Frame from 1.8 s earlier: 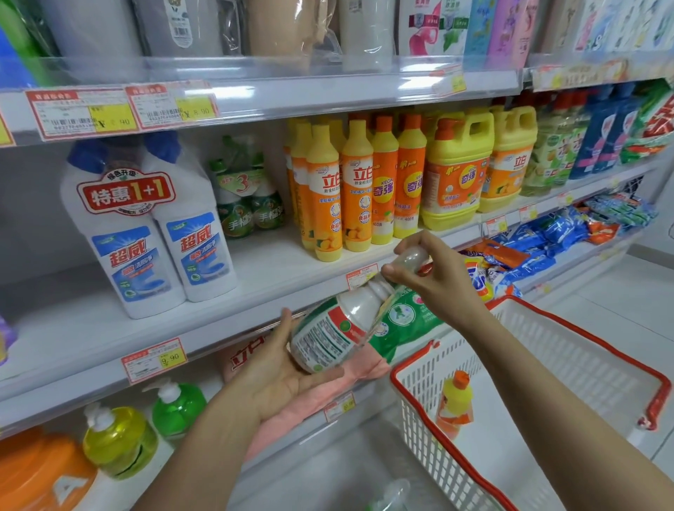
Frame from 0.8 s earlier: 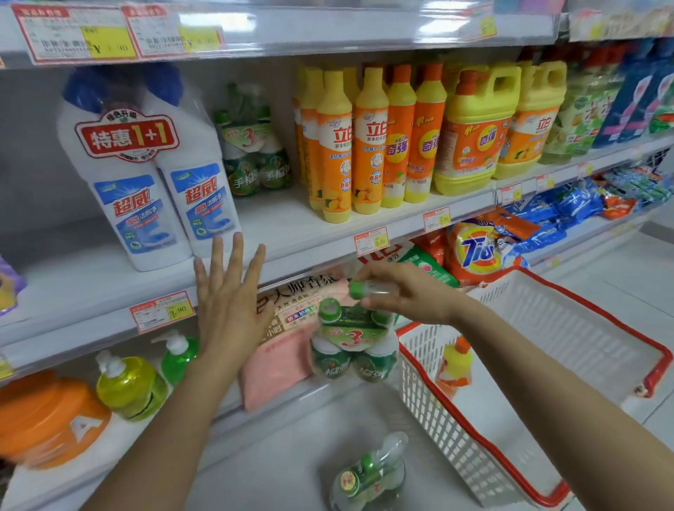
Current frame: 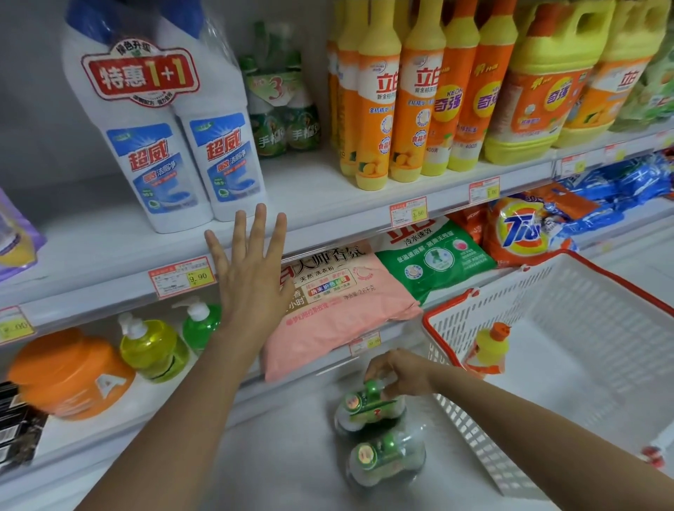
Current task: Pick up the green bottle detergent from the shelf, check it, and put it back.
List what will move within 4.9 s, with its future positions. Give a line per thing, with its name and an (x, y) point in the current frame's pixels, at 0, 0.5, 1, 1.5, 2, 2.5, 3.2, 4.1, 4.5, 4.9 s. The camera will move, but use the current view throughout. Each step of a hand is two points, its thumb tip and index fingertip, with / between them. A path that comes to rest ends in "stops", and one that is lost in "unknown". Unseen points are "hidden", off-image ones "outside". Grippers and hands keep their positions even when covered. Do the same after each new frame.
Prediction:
green spray bottle twin pack: (370, 408) (381, 400) stops
green spray bottle twin pack: (278, 97) (278, 97) (278, 97) (276, 100) (288, 101) (334, 129) (369, 220) (387, 233) (404, 242) (387, 263)
left hand: (294, 271)/(279, 208) (279, 225)/(272, 185) (259, 210)/(248, 161) (256, 205)/(245, 160) (261, 197)/(247, 151) (286, 174)/(269, 186) (348, 241)/(303, 182) (332, 211)/(329, 191) (364, 213)/(350, 211) (398, 266)/(359, 217)
right hand: (385, 394)/(369, 379) (318, 193)/(311, 190) (269, 81)/(307, 47) (267, 93)/(298, 80) (289, 74)/(314, 85) (361, 97)/(384, 136) (411, 198)/(413, 132) (447, 216)/(430, 196) (452, 212)/(462, 185) (418, 250)/(408, 183)

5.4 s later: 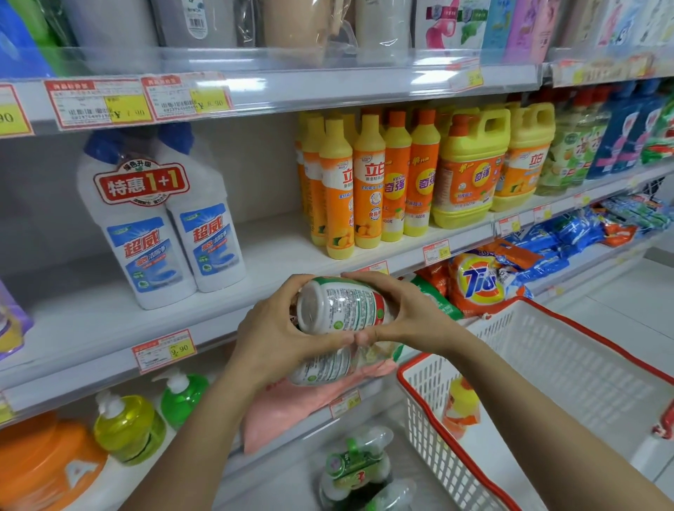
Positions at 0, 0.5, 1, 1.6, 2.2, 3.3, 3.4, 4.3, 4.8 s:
green spray bottle twin pack: (339, 327) (362, 317) (366, 337) (335, 350) (336, 334) (292, 209) (282, 210) (259, 197) (255, 192)
left hand: (358, 338)/(327, 283) (345, 364)/(326, 287) (330, 332)/(318, 296) (322, 355)/(301, 309) (308, 330)/(297, 296) (276, 272)/(252, 223) (278, 279)/(262, 235) (263, 293)/(266, 271) (270, 324)/(273, 292)
right hand: (355, 333)/(344, 276) (415, 272)/(407, 298) (399, 286)/(382, 262) (358, 319)/(353, 302) (357, 292)/(353, 275) (294, 207)/(335, 173) (280, 205)/(317, 173) (285, 216)/(272, 161) (300, 264)/(299, 257)

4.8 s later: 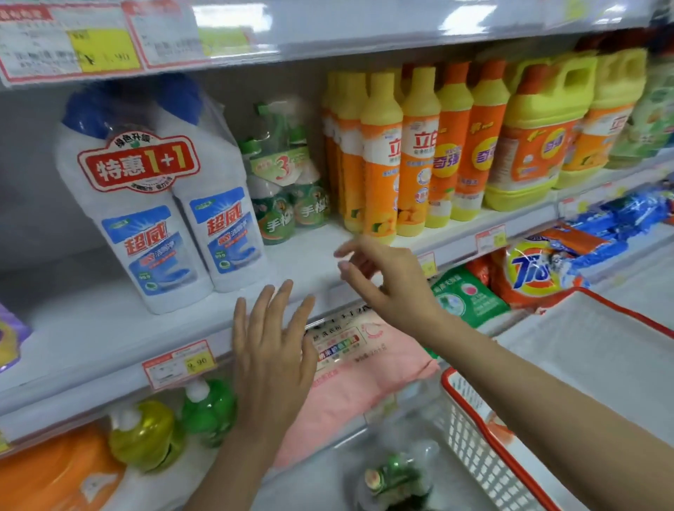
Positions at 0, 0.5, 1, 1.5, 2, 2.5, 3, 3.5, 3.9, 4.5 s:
green spray bottle twin pack: (395, 479) (397, 491) (411, 400) (361, 255) (316, 189) (304, 200) (298, 191) (286, 174) stops
green spray bottle twin pack: outside outside outside hidden hidden hidden hidden outside outside (433, 447)
left hand: (304, 333)/(305, 295) (323, 372)/(317, 311) (396, 437)/(371, 349) (358, 298)/(329, 249) (291, 265)/(255, 209) (302, 292)/(280, 246) (322, 326)/(296, 271) (341, 383)/(329, 317) (371, 430)/(367, 368) (365, 370)/(337, 313)
right hand: (341, 263)/(338, 254) (411, 464)/(401, 438) (418, 333)/(414, 308) (370, 273)/(385, 218) (318, 202)/(349, 163) (319, 229)/(347, 161) (319, 236)/(331, 171) outside/(426, 507) (435, 507)/(440, 479) (395, 291)/(409, 229)

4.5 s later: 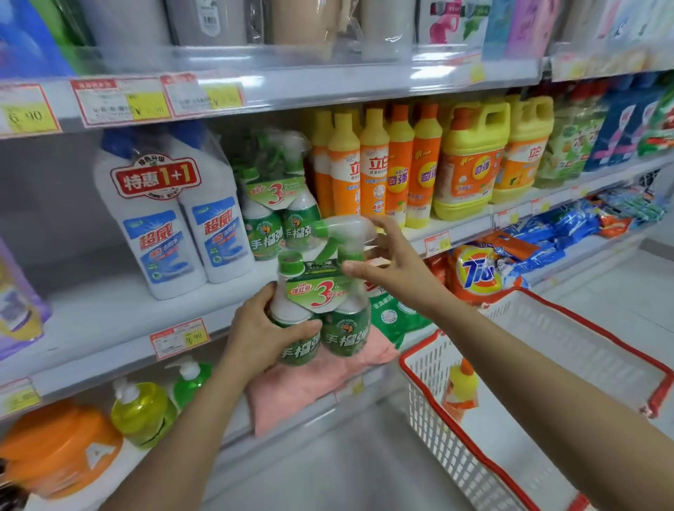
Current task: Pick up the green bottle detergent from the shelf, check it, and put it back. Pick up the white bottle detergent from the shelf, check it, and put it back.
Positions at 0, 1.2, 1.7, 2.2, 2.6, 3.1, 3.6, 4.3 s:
green spray bottle twin pack: (321, 298) (285, 210) (286, 203) stops
white bottle twin pack with blue caps: (176, 211) (176, 211) (176, 211) (175, 215) (161, 236) (185, 224) (266, 332) (303, 337)
left hand: (322, 327)/(303, 289) (283, 268)/(267, 217) (241, 275)/(229, 242) (162, 261)/(137, 235) (150, 272)/(110, 254) (156, 285)/(145, 255) (254, 355)/(240, 331) (263, 348)/(274, 348)
right hand: (344, 270)/(356, 227) (290, 250)/(297, 178) (272, 228)/(284, 183) (188, 204)/(225, 174) (196, 242)/(221, 202) (239, 210)/(261, 177) (275, 253)/(321, 259) (347, 274)/(358, 283)

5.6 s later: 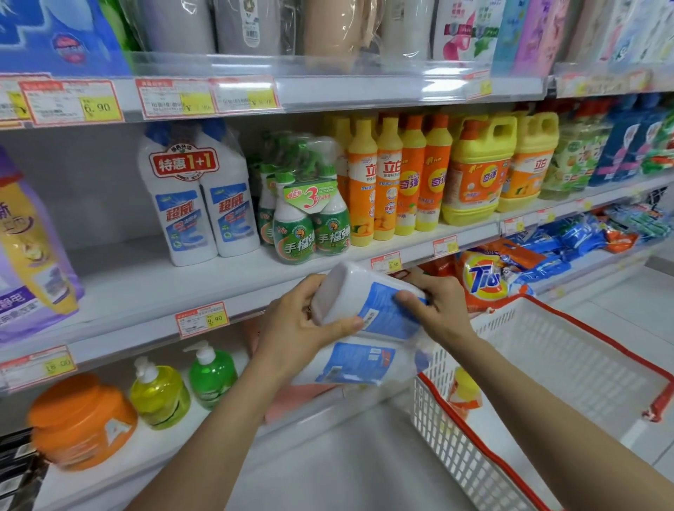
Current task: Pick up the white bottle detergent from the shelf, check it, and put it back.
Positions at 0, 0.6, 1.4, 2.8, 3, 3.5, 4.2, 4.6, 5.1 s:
white bottle twin pack with blue caps: (363, 327) (333, 328) (309, 300) (246, 262) (237, 272) (291, 371) outside outside hidden
left hand: (366, 322)/(344, 290) (339, 333)/(321, 286) (246, 277)/(247, 277) (237, 304)/(223, 274) (228, 318)/(207, 281) (273, 391)/(259, 346) (223, 360)/(205, 300) (221, 357)/(206, 301) (189, 326)/(176, 278)
right hand: (400, 286)/(402, 304) (340, 326)/(350, 310) (365, 244)/(363, 251) (264, 259)/(297, 197) (270, 214)/(299, 183) (291, 345)/(311, 331) outside/(313, 493) outside/(304, 500) (189, 220)/(204, 193)

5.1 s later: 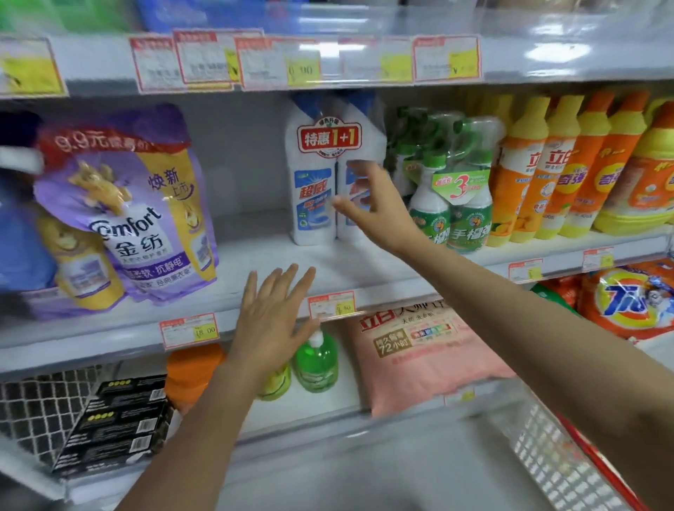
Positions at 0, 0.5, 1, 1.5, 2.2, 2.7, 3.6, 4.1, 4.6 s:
white bottle twin pack with blue caps: (335, 169) (332, 171) (323, 197) (393, 164) (478, 295) (508, 289) (483, 325) (458, 360) (446, 349)
left hand: (320, 310)/(311, 259) (314, 304)/(308, 256) (307, 287)/(280, 243) (338, 251)/(294, 224) (447, 322)/(411, 274) (428, 267)/(407, 280) (480, 331)/(461, 263) (501, 354)/(476, 317) (440, 337)/(415, 295)
right hand: (335, 200)/(348, 172) (336, 160)/(384, 148) (344, 190)/(361, 163) (460, 150)/(473, 129) (557, 263)/(544, 259) (590, 285)/(584, 254) (533, 298)/(518, 304) (488, 345)/(476, 320) (521, 322)/(495, 301)

